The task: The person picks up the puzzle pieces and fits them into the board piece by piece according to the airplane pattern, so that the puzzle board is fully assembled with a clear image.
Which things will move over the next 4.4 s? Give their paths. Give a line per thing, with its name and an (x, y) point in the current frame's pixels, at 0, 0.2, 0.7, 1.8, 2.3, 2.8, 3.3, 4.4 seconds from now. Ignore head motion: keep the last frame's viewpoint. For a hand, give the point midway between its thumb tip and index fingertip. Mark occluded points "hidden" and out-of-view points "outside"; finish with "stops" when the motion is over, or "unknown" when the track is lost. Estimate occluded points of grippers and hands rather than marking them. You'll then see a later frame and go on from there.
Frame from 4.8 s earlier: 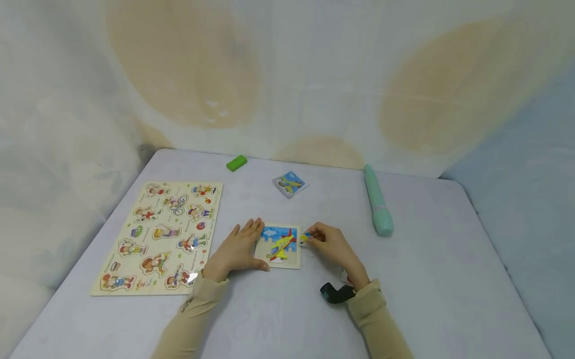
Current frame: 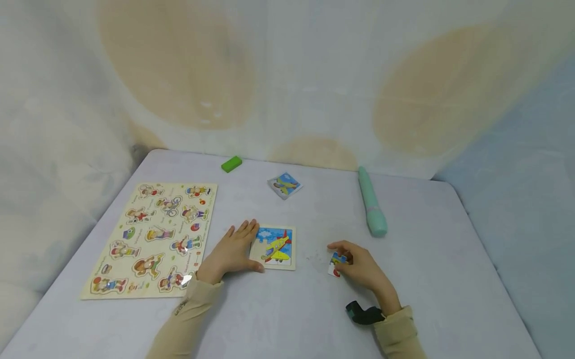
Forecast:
blue puzzle piece with yellow patch: (339, 258) (338, 257) (337, 253) (323, 241) (299, 220) (296, 220) (276, 240) (262, 245)
right hand: (333, 258) (333, 257) (333, 254) (320, 241) (296, 217) (297, 218) (281, 234) (269, 242)

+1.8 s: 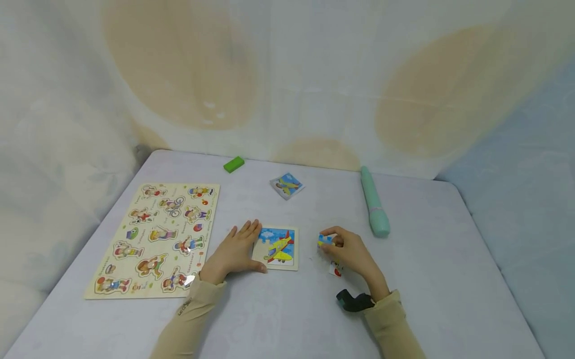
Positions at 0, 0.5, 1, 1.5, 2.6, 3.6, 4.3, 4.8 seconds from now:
blue puzzle piece with yellow patch: (325, 241) (301, 220) (298, 221) (279, 240) (265, 245) stops
right hand: (322, 241) (299, 217) (299, 218) (283, 234) (271, 243) (272, 240) (296, 235) (336, 248)

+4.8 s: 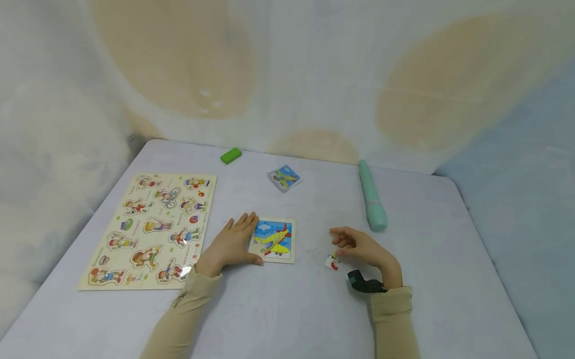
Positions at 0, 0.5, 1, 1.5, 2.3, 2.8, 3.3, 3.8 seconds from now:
white puzzle piece with red patch: (332, 262) (332, 262) (330, 239) (325, 233) (299, 224) (267, 239) (260, 247) (259, 249)
right hand: (333, 242) (336, 257) (333, 240) (328, 230) (305, 225) (272, 237) (264, 245) (264, 249)

